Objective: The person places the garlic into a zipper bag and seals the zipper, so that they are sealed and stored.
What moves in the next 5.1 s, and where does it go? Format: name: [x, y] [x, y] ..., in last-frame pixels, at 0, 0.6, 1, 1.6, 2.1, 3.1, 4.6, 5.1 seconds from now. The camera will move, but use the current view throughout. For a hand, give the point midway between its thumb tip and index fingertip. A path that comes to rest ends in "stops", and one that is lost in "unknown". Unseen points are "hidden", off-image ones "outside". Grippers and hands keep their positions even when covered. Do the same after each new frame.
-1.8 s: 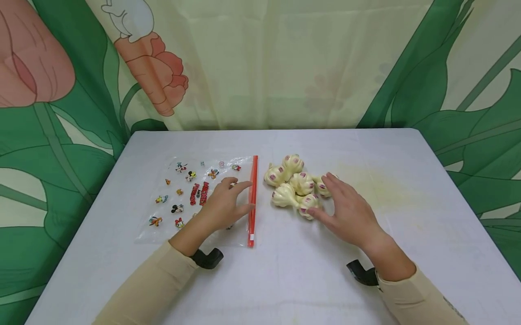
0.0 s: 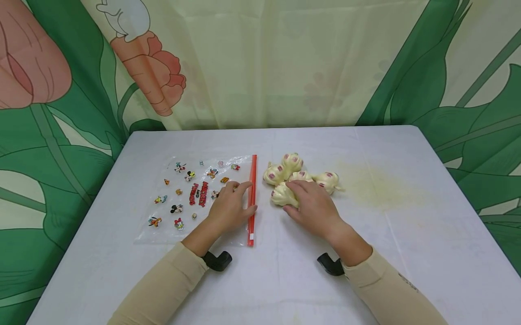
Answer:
clear cartoon-print zipper bag with red zipper: [199, 199] [200, 199] [199, 199] [197, 198] [196, 196] [200, 198] [211, 192] [209, 187]
white garlic bulb with purple spots: [282, 195] [281, 195] [281, 195] [278, 195] [274, 191] [260, 190] [260, 200] [260, 202]
left hand: [256, 196] [252, 195] [248, 193] [244, 192] [242, 190] [248, 193] [240, 187] [235, 182]
right hand: [289, 197] [289, 197] [291, 196] [292, 198] [289, 195] [276, 194] [271, 204] [272, 205]

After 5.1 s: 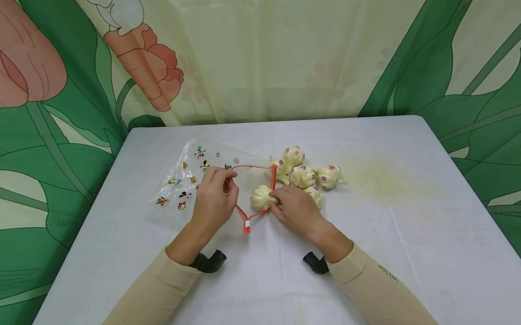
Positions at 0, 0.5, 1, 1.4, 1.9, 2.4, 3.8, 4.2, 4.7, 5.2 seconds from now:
clear cartoon-print zipper bag with red zipper: [208, 184] [205, 193] stops
white garlic bulb with purple spots: [261, 198] [259, 193] [248, 189] [245, 190] [242, 189] hidden hidden hidden hidden hidden
right hand: [273, 201] [273, 194] [262, 192] [255, 189] [245, 187] [255, 187] [316, 193] [319, 197] [320, 199] [314, 194]

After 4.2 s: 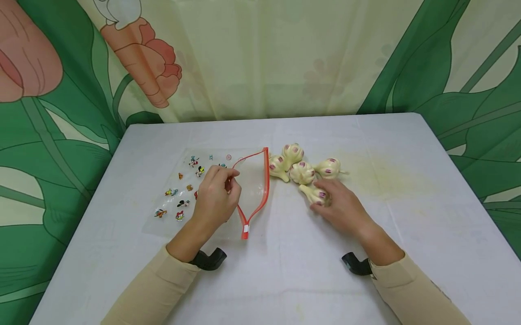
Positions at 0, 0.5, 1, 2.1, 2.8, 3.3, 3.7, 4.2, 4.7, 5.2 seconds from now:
white garlic bulb with purple spots: [317, 195] [317, 197] [311, 190] [256, 185] [245, 189] [244, 198] stops
right hand: [318, 194] [319, 196] [314, 191] [257, 185] [245, 190] [250, 185] [260, 182] [283, 175] [300, 166] [304, 169]

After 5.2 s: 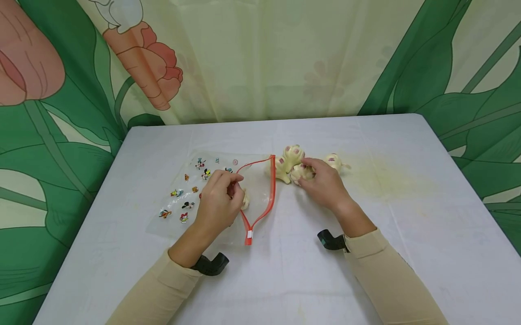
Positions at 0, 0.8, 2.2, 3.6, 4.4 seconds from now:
white garlic bulb with purple spots: [301, 173] [298, 178] [296, 178] [271, 189] [258, 196]
right hand: [305, 170] [301, 175] [300, 178] [276, 190] [262, 197]

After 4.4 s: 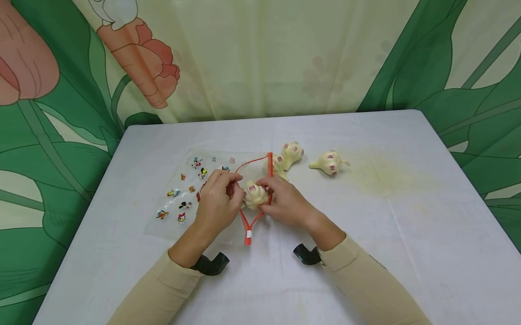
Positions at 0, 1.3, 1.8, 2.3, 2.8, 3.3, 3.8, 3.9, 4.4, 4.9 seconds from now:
right hand: [261, 196] [256, 197] [251, 197] [249, 195] [257, 191] [286, 177] [321, 160] [327, 158] [335, 160] [335, 160]

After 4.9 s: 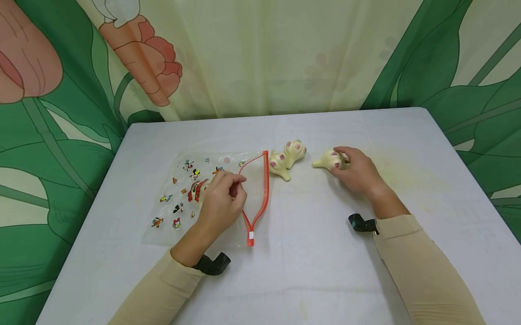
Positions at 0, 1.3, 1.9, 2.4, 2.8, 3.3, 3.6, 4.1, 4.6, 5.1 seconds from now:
white garlic bulb with purple spots: [331, 161] [327, 161] [314, 164] [287, 177] [268, 186] [256, 193] [252, 194] [250, 192] [250, 190] [247, 195]
right hand: [338, 158] [337, 161] [323, 166] [295, 179] [275, 188] [261, 195] [257, 196] [256, 193] [253, 189] [259, 186]

